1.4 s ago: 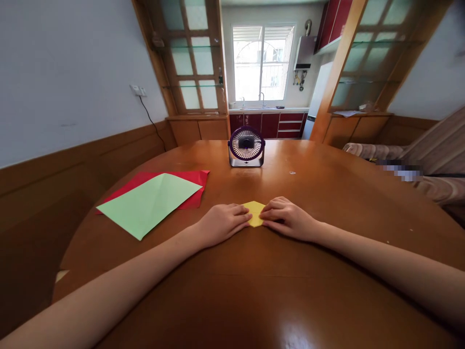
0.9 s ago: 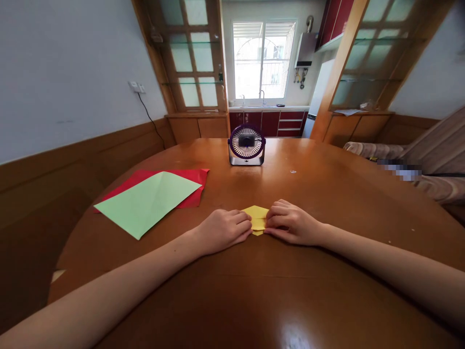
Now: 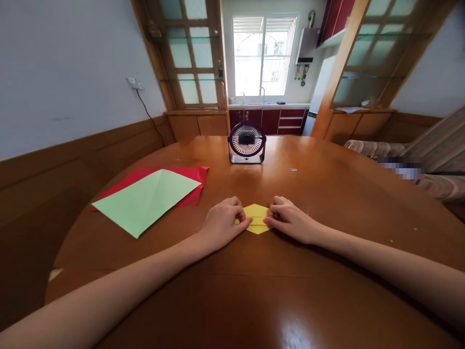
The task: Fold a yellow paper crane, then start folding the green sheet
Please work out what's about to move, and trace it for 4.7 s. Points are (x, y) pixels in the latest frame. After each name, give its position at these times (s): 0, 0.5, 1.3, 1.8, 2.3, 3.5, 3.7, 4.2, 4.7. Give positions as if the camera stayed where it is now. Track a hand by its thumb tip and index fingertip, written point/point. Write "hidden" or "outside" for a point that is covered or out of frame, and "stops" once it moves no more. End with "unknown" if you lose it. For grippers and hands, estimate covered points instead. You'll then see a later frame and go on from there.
left hand: (250, 218)/(242, 225) (250, 217)/(243, 220) (253, 231)/(261, 228) (257, 228)/(254, 230) (256, 220)/(253, 225) (254, 221)/(256, 224) stops
right hand: (265, 219)/(273, 225) (264, 219)/(273, 224) (273, 229)/(271, 232) (265, 224)/(269, 227) (263, 219)/(269, 224) stops

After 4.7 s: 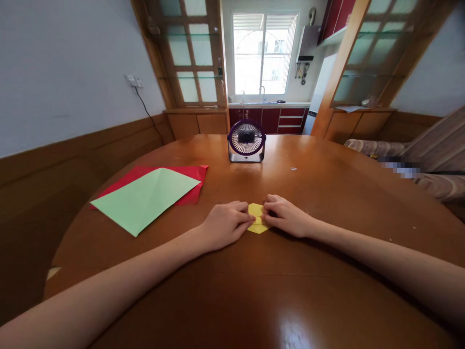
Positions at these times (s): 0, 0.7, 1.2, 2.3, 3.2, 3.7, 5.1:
left hand: (252, 221)/(254, 224) (250, 223)/(256, 225) (251, 222)/(254, 226) (252, 234)/(254, 223) (258, 241)/(261, 223) (261, 239)/(261, 224) (242, 225)/(250, 222)
right hand: (263, 216)/(269, 222) (263, 217)/(269, 222) (262, 216)/(270, 222) (269, 235)/(257, 228) (286, 229)/(277, 228) (281, 233)/(266, 228) (283, 235)/(267, 231)

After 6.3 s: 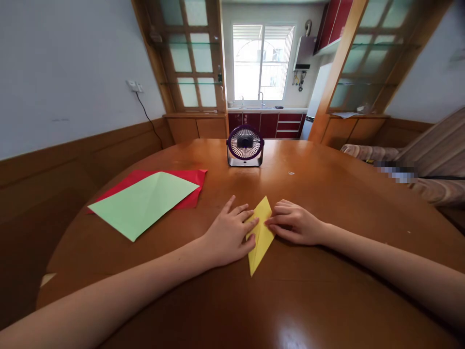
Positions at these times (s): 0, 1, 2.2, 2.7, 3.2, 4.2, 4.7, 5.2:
left hand: (255, 235)/(261, 223) (248, 233)/(248, 234) (252, 240)/(246, 241) (249, 233)/(246, 236) (250, 234)/(258, 234) stops
right hand: (272, 228)/(266, 228) (272, 231)/(262, 227) (271, 237)/(263, 238) (263, 229)/(268, 231) (262, 225)/(271, 229) stops

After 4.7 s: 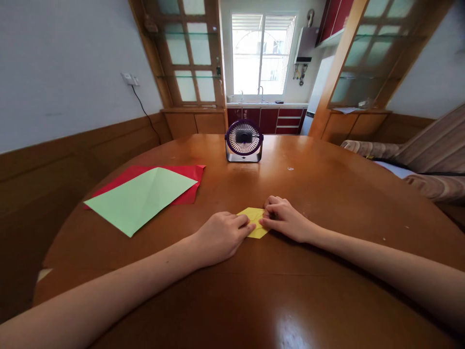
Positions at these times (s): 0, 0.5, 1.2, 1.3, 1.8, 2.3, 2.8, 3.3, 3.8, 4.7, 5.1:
folded yellow paper: (255, 222) (255, 222) (255, 221) (255, 221) (255, 223) (258, 221) (256, 223) (255, 223) (259, 223) (250, 214) (251, 217)
left hand: (246, 233)/(254, 228) (245, 233)/(254, 227) (245, 235)/(252, 229) (244, 234)/(252, 229) (244, 239)/(252, 230) (253, 249)/(258, 229) (241, 237)/(243, 241) (238, 235)/(240, 232) (249, 238)/(257, 230) (250, 201)/(252, 193) (243, 211)/(245, 206)
right hand: (260, 220)/(269, 225) (259, 219)/(269, 225) (271, 238)/(258, 236) (271, 239)/(256, 236) (278, 236)/(263, 235) (284, 231)/(270, 232) (284, 231)/(270, 230) (284, 229)/(276, 231) (278, 232)/(275, 229) (263, 201)/(263, 204) (262, 208)/(266, 210)

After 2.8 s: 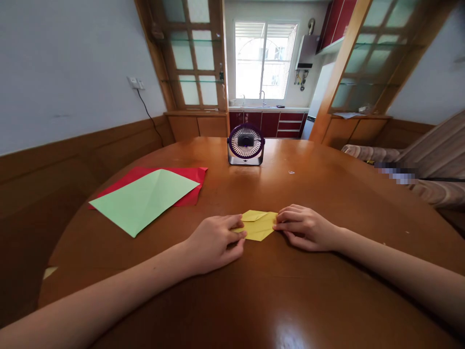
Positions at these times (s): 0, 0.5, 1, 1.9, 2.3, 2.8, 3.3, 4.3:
folded yellow paper: (258, 225) (257, 225) (261, 225) (252, 216) (253, 219) (259, 220) (257, 219) (256, 216)
left hand: (244, 239)/(245, 243) (241, 236)/(243, 233) (252, 240)/(259, 232) (253, 203)/(254, 196) (245, 213)/(247, 208) (256, 230)/(258, 228) (254, 234)/(254, 231) (249, 222)/(249, 225)
right hand: (286, 234)/(272, 232) (286, 231)/(278, 233) (280, 234)/(277, 232) (266, 203)/(265, 207) (264, 210)/(268, 213) (264, 212)/(261, 214) (270, 225)/(264, 226) (263, 218)/(269, 222)

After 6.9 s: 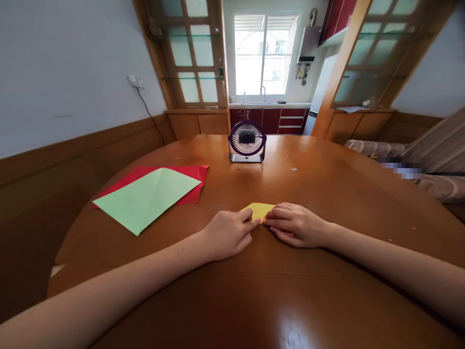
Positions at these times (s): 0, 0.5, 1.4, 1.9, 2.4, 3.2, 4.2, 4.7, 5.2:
left hand: (249, 233)/(259, 223) (244, 235)/(256, 229) (240, 229)/(253, 231) (237, 228)/(245, 237) (251, 235)/(266, 226) (249, 235)/(262, 226) (243, 232)/(245, 236) (247, 226)/(252, 228) (251, 217)/(254, 218)
right hand: (275, 231)/(261, 228) (277, 229)/(263, 228) (277, 228)/(263, 226) (279, 228)/(265, 226) (279, 229)/(264, 227) (290, 224)/(276, 223) (288, 228)/(270, 224) (287, 228)/(270, 219) (284, 232)/(271, 228)

